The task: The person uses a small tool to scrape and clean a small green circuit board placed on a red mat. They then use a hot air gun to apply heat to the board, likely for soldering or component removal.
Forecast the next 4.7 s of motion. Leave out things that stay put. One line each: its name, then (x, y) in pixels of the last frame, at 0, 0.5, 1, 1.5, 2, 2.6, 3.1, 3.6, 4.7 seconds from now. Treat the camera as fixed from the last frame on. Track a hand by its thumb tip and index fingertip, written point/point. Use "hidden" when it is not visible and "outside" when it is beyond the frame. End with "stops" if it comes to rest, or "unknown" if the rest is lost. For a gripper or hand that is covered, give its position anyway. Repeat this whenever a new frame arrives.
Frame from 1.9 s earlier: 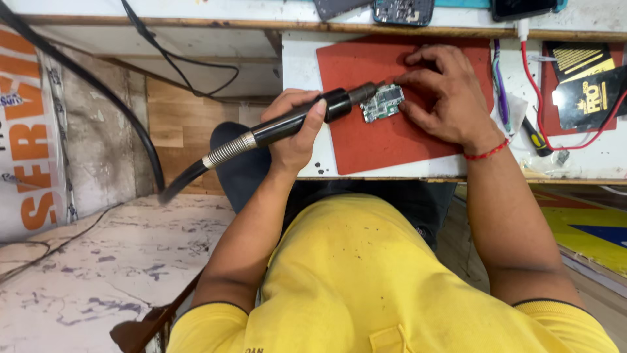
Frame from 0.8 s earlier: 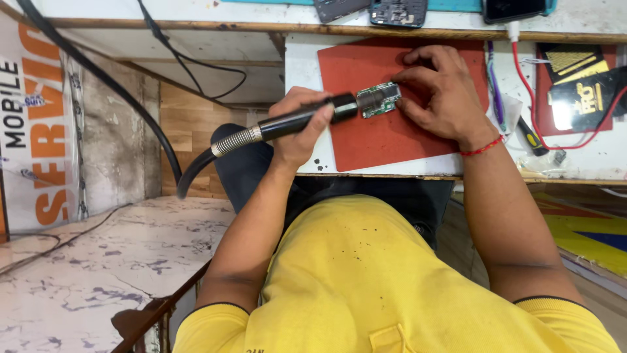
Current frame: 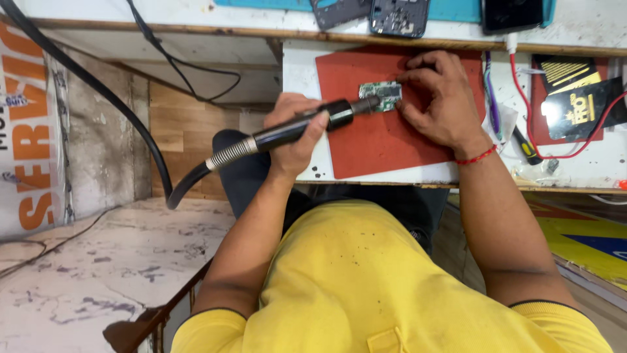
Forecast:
left hand: (325, 116)/(322, 107) (329, 116)/(320, 105) (329, 116)/(322, 106) (333, 129)/(329, 115) (322, 111)/(315, 101) (326, 114)/(318, 106) (331, 123)/(325, 112) stops
right hand: (402, 101)/(402, 79) (400, 105)/(399, 81) (401, 107)/(399, 83) (400, 112)/(396, 90) (402, 106)/(403, 84) (403, 107)/(402, 84) (396, 117)/(394, 82) (407, 113)/(397, 80) (406, 105)/(396, 82)

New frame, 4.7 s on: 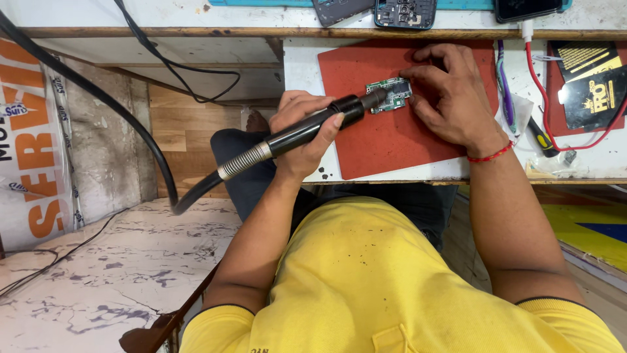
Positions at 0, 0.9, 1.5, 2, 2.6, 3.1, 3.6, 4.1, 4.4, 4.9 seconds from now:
black hot air gun: (302, 132) (302, 132) (307, 126) (308, 133) (298, 130) (286, 141) (292, 149) (301, 148) (301, 153) (301, 155)
left hand: (342, 120)/(332, 104) (343, 120)/(332, 105) (345, 118)/(335, 102) (347, 126)/(338, 110) (336, 115)/(325, 102) (323, 123)/(316, 113) (330, 130)/(320, 117) (332, 124)/(317, 113) (333, 133)/(319, 120) (336, 136)/(324, 120)
right hand: (414, 98)/(403, 74) (413, 99)/(406, 74) (409, 105)/(406, 82) (411, 106)/(408, 83) (413, 99)/(410, 71) (405, 101)/(389, 76) (402, 93)/(389, 71) (397, 91)/(390, 66) (395, 89)/(392, 69) (393, 91)/(386, 68)

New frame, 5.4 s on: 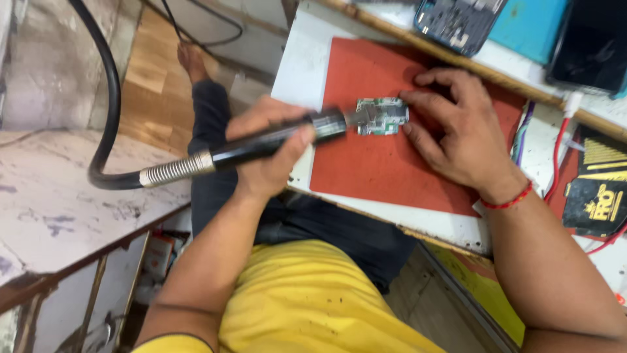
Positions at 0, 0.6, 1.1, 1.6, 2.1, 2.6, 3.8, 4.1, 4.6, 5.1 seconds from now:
black hot air gun: (265, 143) (264, 152) (271, 159) (270, 148) (271, 140) (275, 144) (254, 139) (262, 143) (270, 154) (277, 144)
left hand: (310, 132)/(302, 116) (313, 144)/(309, 127) (319, 157)/(313, 131) (323, 141)/(310, 118) (322, 129)/(310, 109) (327, 136)/(313, 114) (298, 115)/(287, 101) (317, 141)/(309, 119) (322, 151)/(313, 125) (328, 138)/(315, 120)

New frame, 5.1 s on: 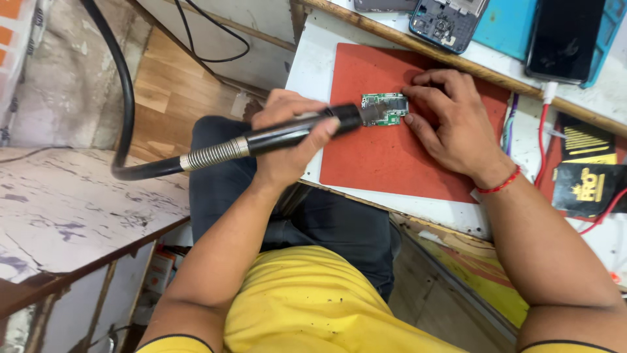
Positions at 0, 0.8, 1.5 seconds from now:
left hand: (336, 125)/(323, 109) (330, 126)/(318, 114) (324, 119)/(314, 103)

